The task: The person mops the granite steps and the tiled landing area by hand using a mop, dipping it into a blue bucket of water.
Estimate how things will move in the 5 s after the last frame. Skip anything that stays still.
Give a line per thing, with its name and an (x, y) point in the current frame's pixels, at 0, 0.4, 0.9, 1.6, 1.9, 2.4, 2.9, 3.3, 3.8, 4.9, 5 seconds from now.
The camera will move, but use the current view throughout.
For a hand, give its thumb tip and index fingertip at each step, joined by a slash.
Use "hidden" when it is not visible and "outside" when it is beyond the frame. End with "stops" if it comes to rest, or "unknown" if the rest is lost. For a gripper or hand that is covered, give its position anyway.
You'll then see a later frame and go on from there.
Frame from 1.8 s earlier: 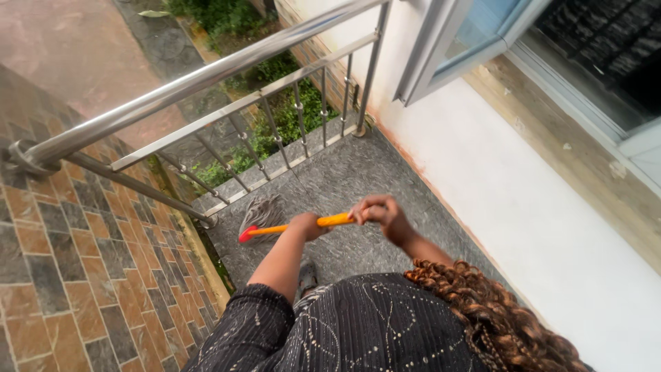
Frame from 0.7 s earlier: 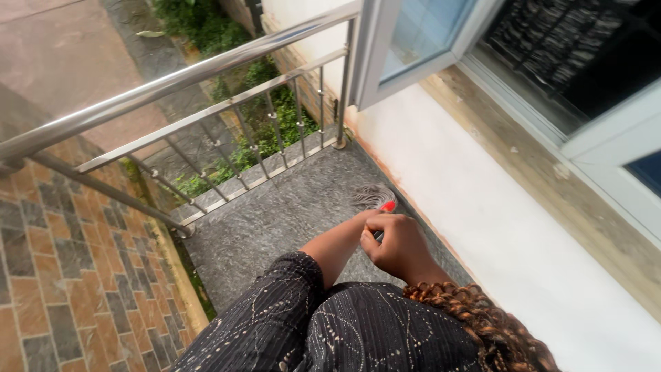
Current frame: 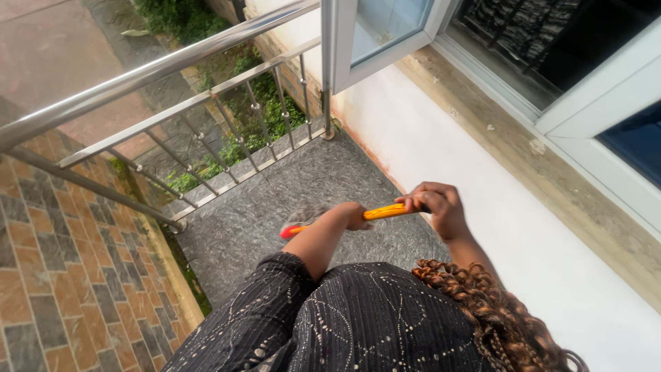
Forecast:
string mop with orange handle: (370, 215) (252, 250) (282, 255) (202, 306) (187, 313) (235, 336) (395, 303) (428, 332) (330, 324) (276, 371) outside
left hand: (373, 230)/(367, 222) (300, 247)/(289, 242) (339, 242)/(335, 234) (270, 297)/(270, 290) (251, 300)/(247, 294) (294, 311)/(282, 316) (415, 312)/(408, 304) (451, 348)/(451, 340) (379, 331)/(373, 321) (322, 334)/(318, 330) (327, 337)/(321, 331)
right hand: (424, 191)/(419, 210) (322, 231)/(318, 239) (341, 235)/(342, 248) (227, 363)/(235, 366) (214, 367)/(224, 370) outside outside outside outside outside outside

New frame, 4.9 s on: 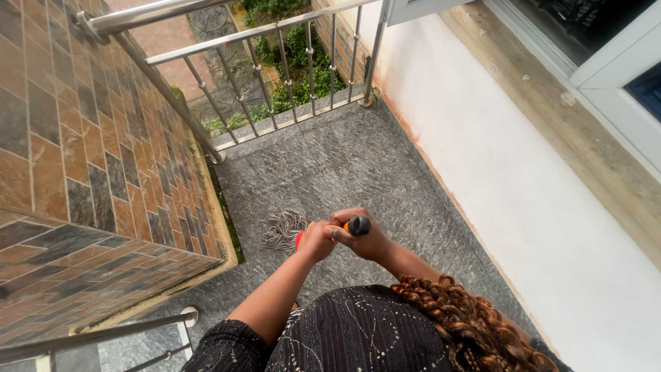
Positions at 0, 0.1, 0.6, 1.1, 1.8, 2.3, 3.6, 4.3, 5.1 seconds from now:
string mop with orange handle: (299, 238) (300, 239) (321, 221) (323, 218) (325, 227) (341, 237) (314, 248) (294, 255) (309, 276)
left hand: (339, 232)/(335, 231) (343, 235)/(338, 232) (335, 227)/(325, 224) (335, 227)/(326, 222) (339, 234)/(333, 229) (350, 243)/(345, 235) (332, 252)/(330, 245) (317, 259)/(315, 249) (343, 279)/(337, 268)
right hand: (327, 231)/(343, 237) (330, 231)/(344, 237) (362, 208)/(362, 206) (351, 223)/(337, 201) (338, 212)/(347, 224) (365, 232)/(372, 243) (321, 255)/(331, 261) (287, 268)/(294, 275) (343, 336)/(352, 335)

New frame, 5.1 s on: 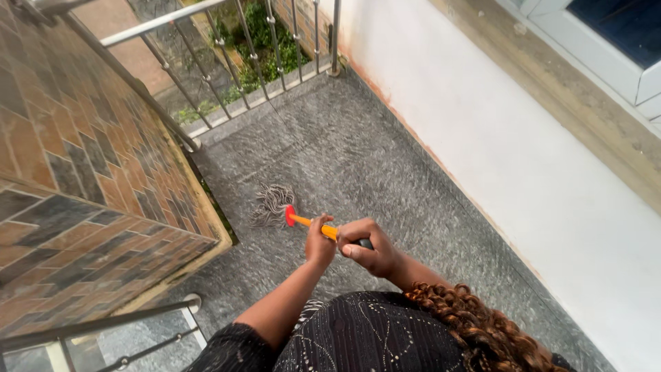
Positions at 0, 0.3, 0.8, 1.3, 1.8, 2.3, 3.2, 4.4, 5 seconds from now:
string mop with orange handle: (307, 222) (371, 206) (461, 221) (406, 212) (288, 225) (302, 242) (408, 224) (289, 229) (291, 272)
left hand: (338, 228)/(331, 220) (389, 213)/(388, 211) (450, 228)/(451, 236) (413, 220)/(406, 216) (329, 229)/(323, 224) (344, 230)/(334, 227) (413, 210)/(424, 213) (328, 222)/(321, 222) (329, 242)/(324, 239)
right hand: (348, 252)/(355, 253) (432, 245)/(434, 250) (449, 254)/(453, 259) (427, 204)/(422, 212) (366, 222)/(356, 233) (370, 213)/(374, 228) (400, 228)/(407, 240) (338, 206)/(339, 220) (365, 201)/(367, 219)

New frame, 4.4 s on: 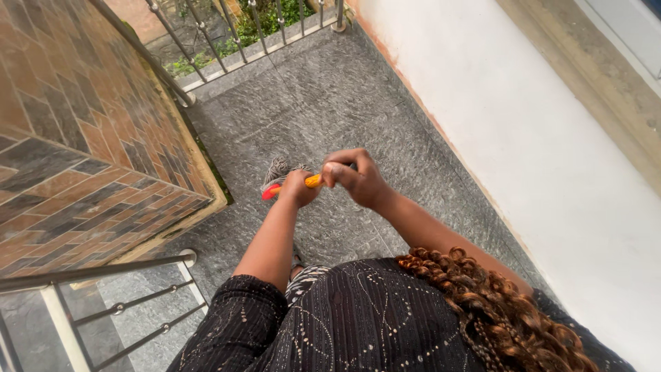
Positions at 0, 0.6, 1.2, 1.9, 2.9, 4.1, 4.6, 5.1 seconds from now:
string mop with orange handle: (281, 189) (281, 231) (380, 195) (463, 224) (242, 302) (490, 306) (450, 353) (343, 348)
left hand: (321, 184)/(315, 185) (322, 205)/(317, 202) (413, 179)/(408, 175) (452, 228)/(445, 217) (292, 272)/(294, 266) (484, 310)/(486, 301) (506, 352)/(492, 335) (383, 317)/(375, 306)
right hand: (330, 168)/(331, 181) (359, 164)/(360, 182) (482, 166)/(477, 185) (523, 227)/(509, 240) (318, 308)/(316, 321) outside outside (474, 370)/outside

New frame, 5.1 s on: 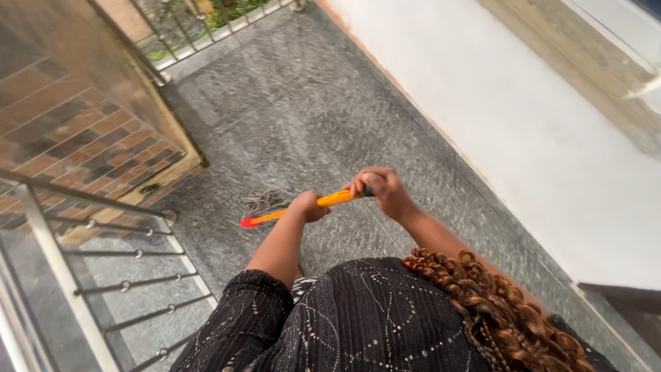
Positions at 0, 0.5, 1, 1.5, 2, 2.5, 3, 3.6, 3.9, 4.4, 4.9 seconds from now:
string mop with orange handle: (281, 214) (257, 247) (328, 202) (427, 197) (403, 186) (407, 139) (472, 119) (479, 164) (470, 167) (459, 168) (557, 209)
left hand: (330, 212)/(325, 207) (302, 230)/(295, 229) (361, 198)/(357, 193) (436, 226)/(439, 218) (425, 217)/(416, 212) (427, 168)/(420, 168) (465, 170)/(459, 161) (491, 228)/(484, 223) (479, 232)/(473, 223) (465, 205)/(458, 200) (541, 249)/(532, 241)
right hand: (368, 173)/(362, 191) (317, 204)/(323, 220) (384, 194)/(385, 210) (462, 220)/(457, 230) (485, 209)/(472, 221) (484, 131)/(478, 149) (473, 125)/(479, 132) (573, 183)/(555, 193) (606, 220)/(582, 223) (574, 198)/(561, 211) (638, 263)/(624, 265)

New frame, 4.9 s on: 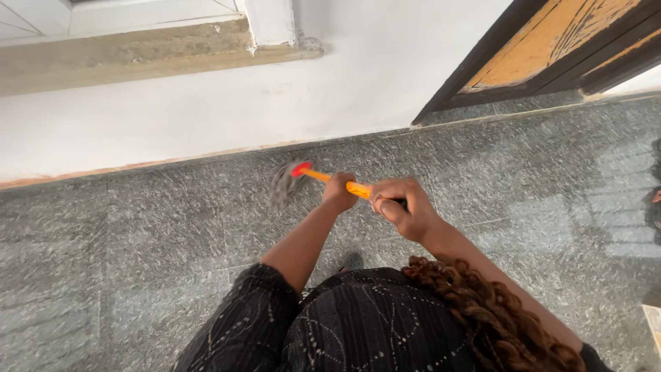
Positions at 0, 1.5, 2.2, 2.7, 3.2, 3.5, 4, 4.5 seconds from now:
string mop with orange handle: (324, 178) (287, 221) (279, 201) (253, 191) (171, 226) (166, 267) (137, 304) (149, 313)
left hand: (361, 184)/(351, 186) (310, 231)/(308, 220) (305, 210)/(301, 203) (278, 188)/(276, 185) (232, 211)/(233, 209) (230, 234)/(229, 234) (203, 248)/(202, 249) (210, 259)/(209, 260)
right hand: (383, 206)/(381, 213) (289, 219)/(290, 241) (268, 176)/(275, 200) (230, 165)/(252, 185) (211, 219)/(226, 228) (189, 221)/(207, 233) (100, 243)/(131, 249) (120, 274)/(153, 274)

